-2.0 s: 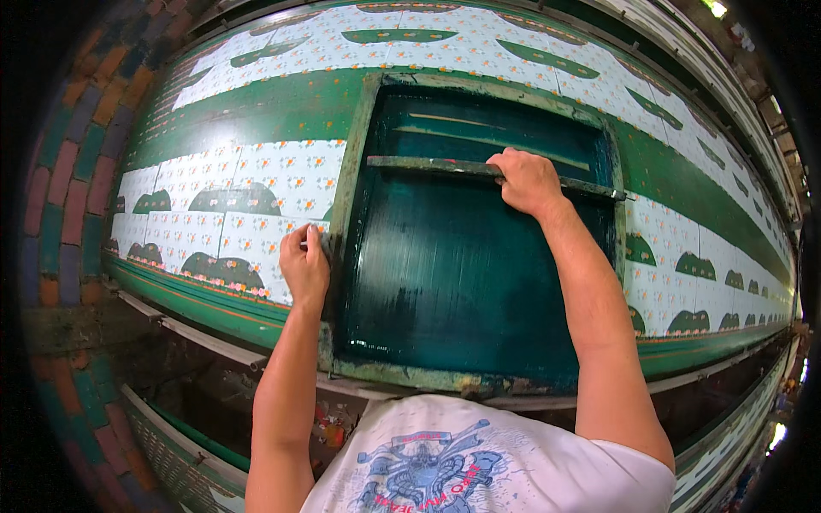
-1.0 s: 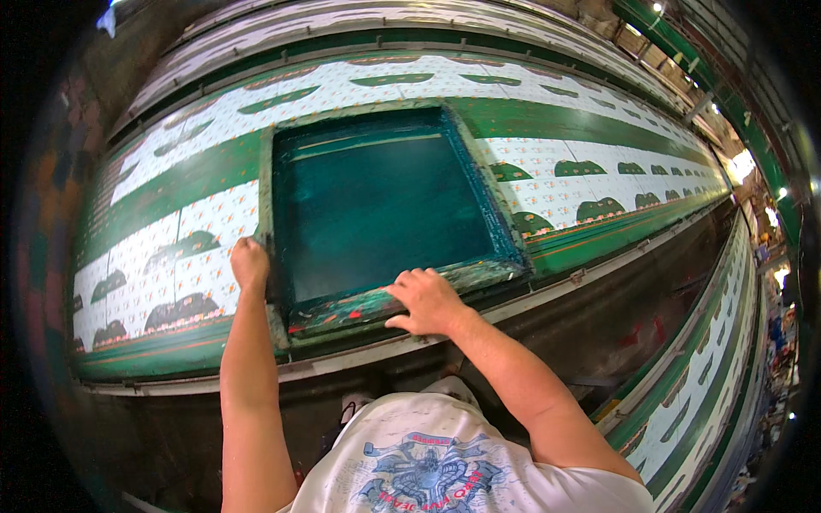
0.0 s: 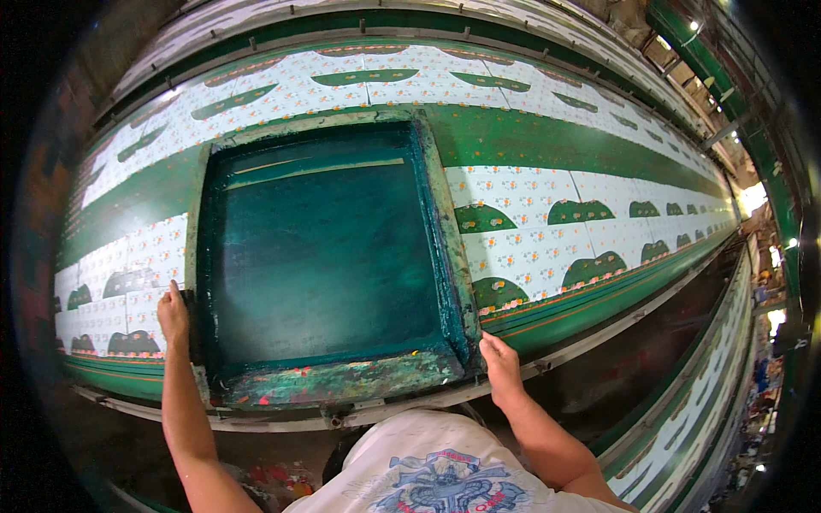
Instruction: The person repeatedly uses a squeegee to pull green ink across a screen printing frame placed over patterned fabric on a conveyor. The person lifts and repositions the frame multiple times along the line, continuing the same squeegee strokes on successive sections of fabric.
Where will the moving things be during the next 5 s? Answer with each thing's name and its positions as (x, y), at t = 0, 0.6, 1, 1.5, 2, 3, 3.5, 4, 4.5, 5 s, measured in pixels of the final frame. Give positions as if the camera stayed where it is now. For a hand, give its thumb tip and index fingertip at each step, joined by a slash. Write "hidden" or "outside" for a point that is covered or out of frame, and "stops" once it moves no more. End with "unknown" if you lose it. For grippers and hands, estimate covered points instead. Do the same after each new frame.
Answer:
green screen printing frame: (327, 256) (359, 243) (481, 217) (597, 216) (609, 216) (603, 226) (605, 231) (603, 224) (592, 223) (590, 219)
long paint-stained squeegee: (344, 378) (361, 381) (498, 331) (606, 303) (620, 301) (612, 290) (615, 296) (601, 230) (589, 176) (589, 165)
left hand: (171, 282)/(178, 299) (165, 274)/(179, 290) (234, 223)/(270, 240) (461, 219)/(475, 238) (523, 231)/(518, 242) (543, 223)/(528, 248) (544, 223)/(526, 230) (542, 228)/(527, 233) (529, 239)/(512, 243) (532, 239)/(516, 243)
right hand: (482, 341)/(479, 334) (508, 332)/(495, 332) (602, 277)/(593, 276) (652, 266)/(645, 270) (659, 268)/(654, 270) (630, 291)/(620, 285) (633, 295)/(624, 287) (612, 232)/(605, 222) (594, 178)/(584, 170) (596, 166)/(587, 161)

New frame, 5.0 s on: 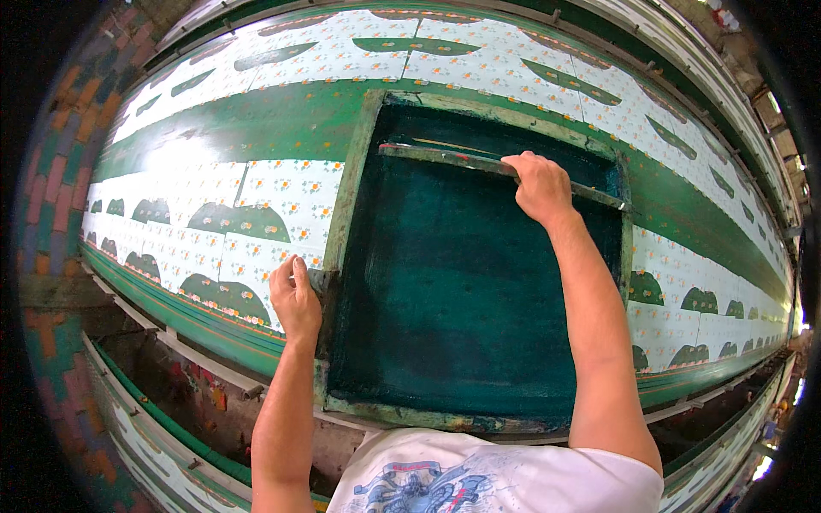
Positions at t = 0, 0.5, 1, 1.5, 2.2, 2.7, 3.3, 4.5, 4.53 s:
green screen printing frame: (477, 259) (473, 272) (483, 278) (490, 262) (501, 276) (496, 277) (558, 293) (708, 309) (709, 308)
long paint-stained squeegee: (503, 168) (499, 213) (477, 353) (470, 400) (465, 393) (466, 403) (519, 411) (692, 387) (692, 385)
left hand: (298, 260)/(296, 258) (304, 256)/(306, 261) (315, 246)/(320, 252) (314, 236)/(316, 237) (288, 241)/(283, 249) (288, 239)/(291, 254) (303, 221)/(318, 250) (660, 308)/(644, 313) (659, 307)/(643, 312)
right hand: (524, 174)/(508, 163) (513, 222)/(499, 210) (495, 361)/(482, 349) (450, 415)/(465, 388) (595, 385)/(589, 375) (597, 391)/(592, 383) (644, 395)/(637, 382) (722, 363)/(716, 361) (722, 362)/(716, 361)

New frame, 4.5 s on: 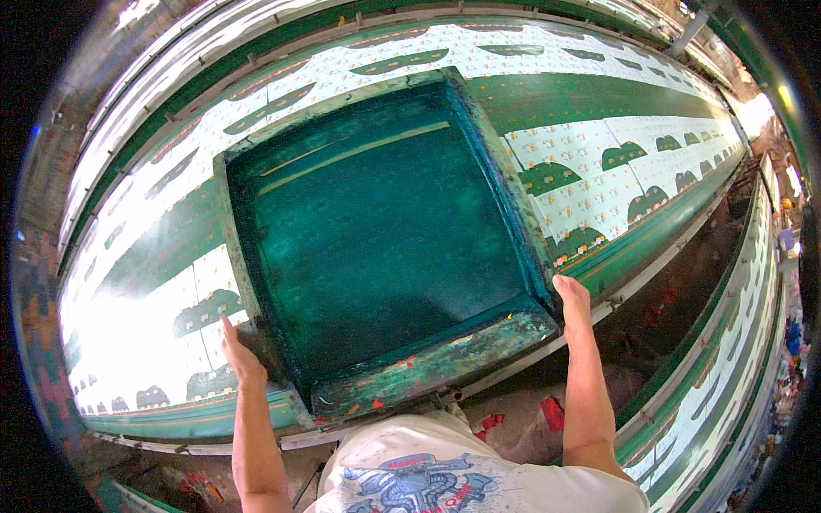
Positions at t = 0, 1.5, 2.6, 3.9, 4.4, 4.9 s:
green screen printing frame: (382, 241) (383, 260) (382, 240) (388, 247) (395, 256) (395, 243)
long paint-stained squeegee: (434, 364) (444, 349) (369, 174) (400, 246) (436, 333) (435, 347)
left hand: (222, 318)/(246, 321) (264, 291)/(274, 297) (252, 312)/(255, 313) (252, 301)/(258, 306) (260, 296)/(261, 290) (247, 299)/(251, 305)
right hand: (556, 277)/(553, 276) (455, 359)/(431, 349) (372, 174)/(354, 169) (406, 253)/(389, 250) (440, 352)/(422, 341) (456, 374)/(447, 350)

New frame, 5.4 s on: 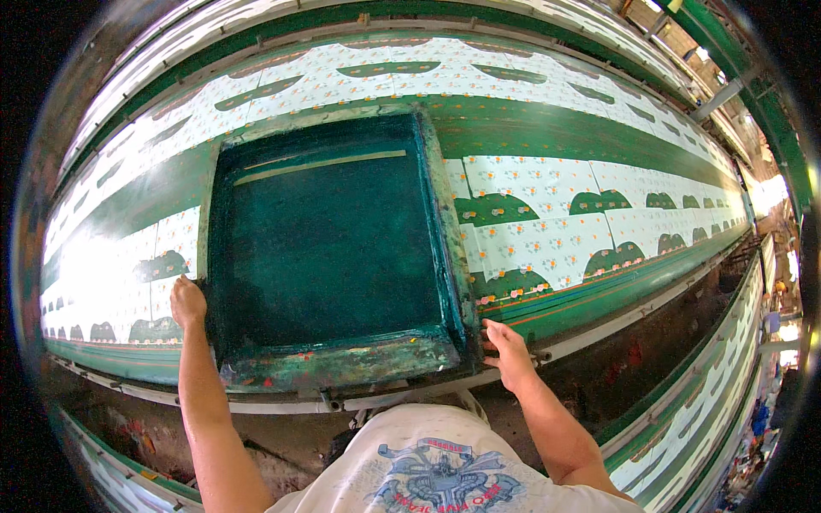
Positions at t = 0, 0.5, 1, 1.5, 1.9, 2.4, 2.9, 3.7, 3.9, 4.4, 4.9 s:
green screen printing frame: (333, 250) (336, 248) (383, 233) (549, 206) (603, 208) (619, 208) (622, 214) (610, 213) (612, 216) (613, 219) (606, 210)
long paint-stained squeegee: (340, 363) (345, 369) (395, 358) (567, 303) (618, 296) (633, 288) (637, 289) (627, 277) (629, 284) (626, 259) (600, 173)
left hand: (186, 273)/(186, 282) (185, 269)/(194, 285) (186, 254)/(204, 278) (339, 198)/(344, 219) (478, 209)/(479, 227) (498, 205)/(483, 219) (523, 206)/(510, 219) (543, 207)/(529, 231) (548, 207)/(532, 223) (548, 210)/(531, 218) (541, 217)/(526, 223)
right hand: (490, 325)/(484, 322) (491, 328)/(484, 325) (538, 304)/(526, 309) (635, 259)/(631, 265) (663, 261)/(658, 268) (675, 253)/(669, 264) (669, 259)/(664, 262) (640, 278)/(631, 272) (643, 283)/(633, 276) (633, 259)/(625, 249) (604, 175)/(595, 167)

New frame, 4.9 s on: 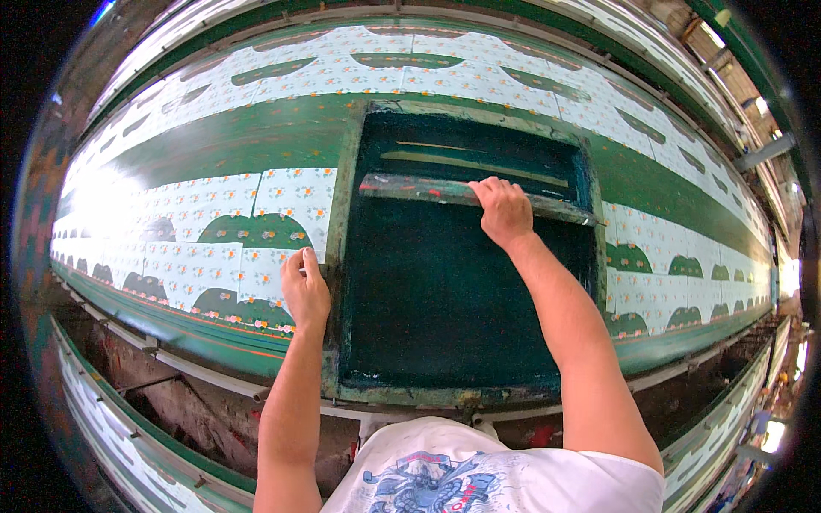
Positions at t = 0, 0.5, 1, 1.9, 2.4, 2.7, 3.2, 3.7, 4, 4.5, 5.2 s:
green screen printing frame: (468, 254) (465, 247) (467, 254) (475, 258) (458, 241) (484, 259) (480, 260) (499, 254) (567, 252) (669, 267) (685, 271)
long paint-stained squeegee: (477, 195) (478, 155) (480, 190) (469, 379) (492, 388) (489, 382) (485, 383) (511, 385) (592, 375) (680, 345) (693, 342)
left hand: (309, 250)/(308, 253) (306, 253)/(303, 255) (309, 249)/(307, 255) (321, 241)/(320, 244) (292, 247)/(286, 250) (286, 250)/(276, 255) (286, 248)/(286, 270) (274, 242)/(282, 268) (322, 228)/(344, 243) (580, 247)/(569, 256) (637, 276)/(609, 276)
right hand: (488, 199)/(474, 186) (493, 160)/(478, 151) (494, 193)/(479, 185) (465, 385)/(465, 363) (560, 369)/(565, 354) (588, 324)/(597, 306) (581, 318)/(598, 293) (601, 315)/(618, 287) (646, 302)/(659, 280) (697, 298)/(703, 282) (706, 306)/(713, 292)

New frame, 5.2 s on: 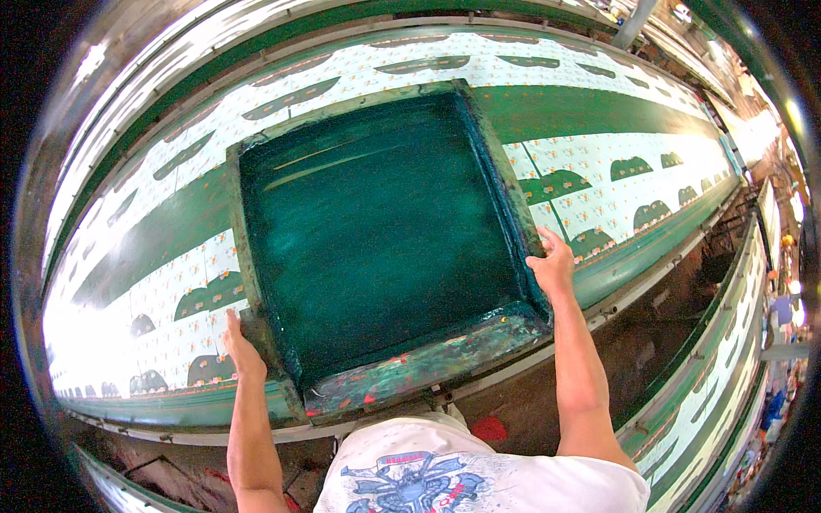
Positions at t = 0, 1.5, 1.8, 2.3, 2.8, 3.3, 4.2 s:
green screen printing frame: (382, 244) (376, 262) (379, 256) (383, 249) (379, 247) (384, 250) (392, 253)
long paint-stained squeegee: (426, 362) (414, 343) (383, 269) (358, 179) (347, 166) (367, 202) (421, 362)
left hand: (227, 311)/(237, 312) (256, 295)/(270, 303) (254, 300)/(264, 305) (248, 308)/(251, 312) (246, 310)/(249, 314) (247, 303)/(254, 312) (255, 289)/(260, 294)
right hand: (528, 260)/(539, 230) (436, 341)/(409, 331) (407, 265)/(382, 256) (374, 182)/(358, 175) (371, 163)/(357, 163) (385, 203)/(373, 199) (417, 381)/(417, 348)

